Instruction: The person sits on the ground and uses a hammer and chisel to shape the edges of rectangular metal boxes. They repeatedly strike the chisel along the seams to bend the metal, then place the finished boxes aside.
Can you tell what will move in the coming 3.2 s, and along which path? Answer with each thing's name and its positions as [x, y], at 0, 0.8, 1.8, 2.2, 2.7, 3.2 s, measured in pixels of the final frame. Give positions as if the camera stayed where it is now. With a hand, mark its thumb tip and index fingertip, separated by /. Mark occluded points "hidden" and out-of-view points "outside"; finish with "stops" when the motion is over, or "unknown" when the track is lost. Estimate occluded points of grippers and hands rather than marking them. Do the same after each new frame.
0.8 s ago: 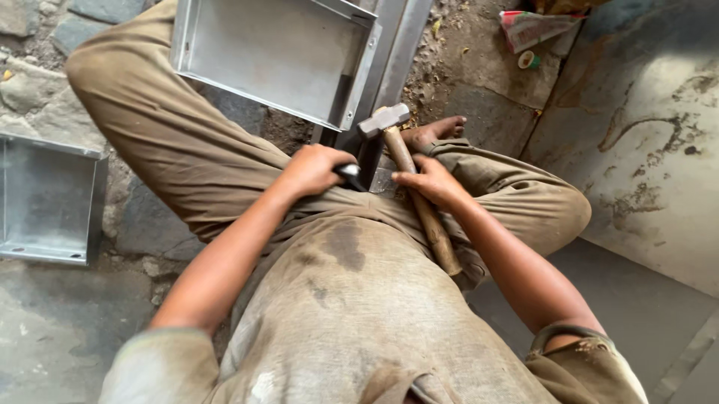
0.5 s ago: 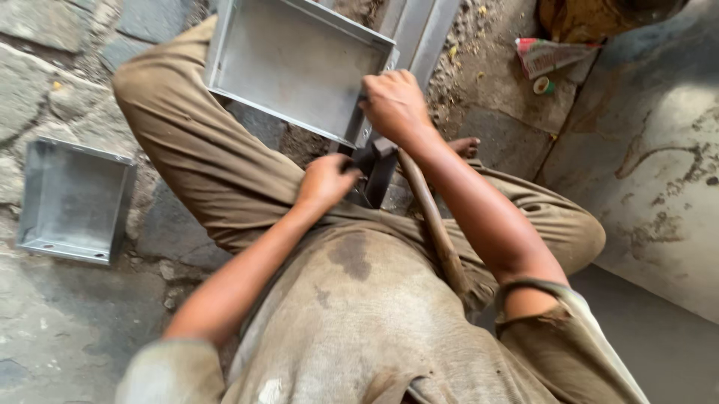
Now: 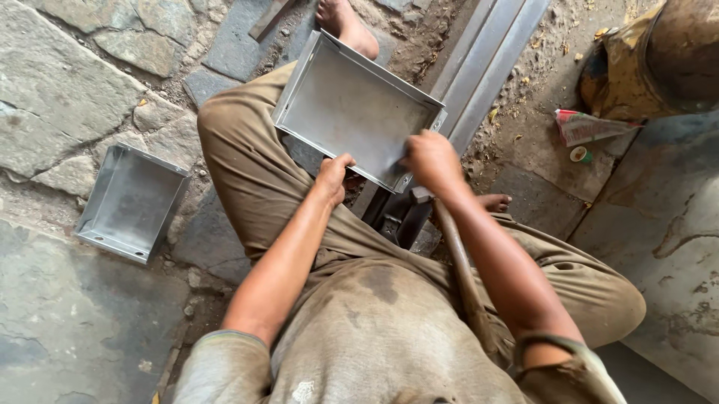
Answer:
shallow rectangular metal box: [359, 110] [463, 83] [514, 103] [469, 102] [482, 119] [481, 141]
rectangular metal box with holes: [133, 203] [133, 203] [103, 73] [470, 87] [478, 128] [480, 169]
flat rusty metal bar: [271, 18] [271, 18] [271, 18] [271, 18] [271, 18] outside
left hand: [352, 160]/[354, 163] [220, 132]/[249, 126] [52, 123]/[53, 112] [413, 72]/[402, 77] [292, 15]/outside outside
right hand: [412, 158]/[419, 155] [541, 125]/[542, 105] [534, 137]/[526, 143] [543, 129]/[496, 123] [496, 159]/[495, 162] [507, 198]/[502, 183]

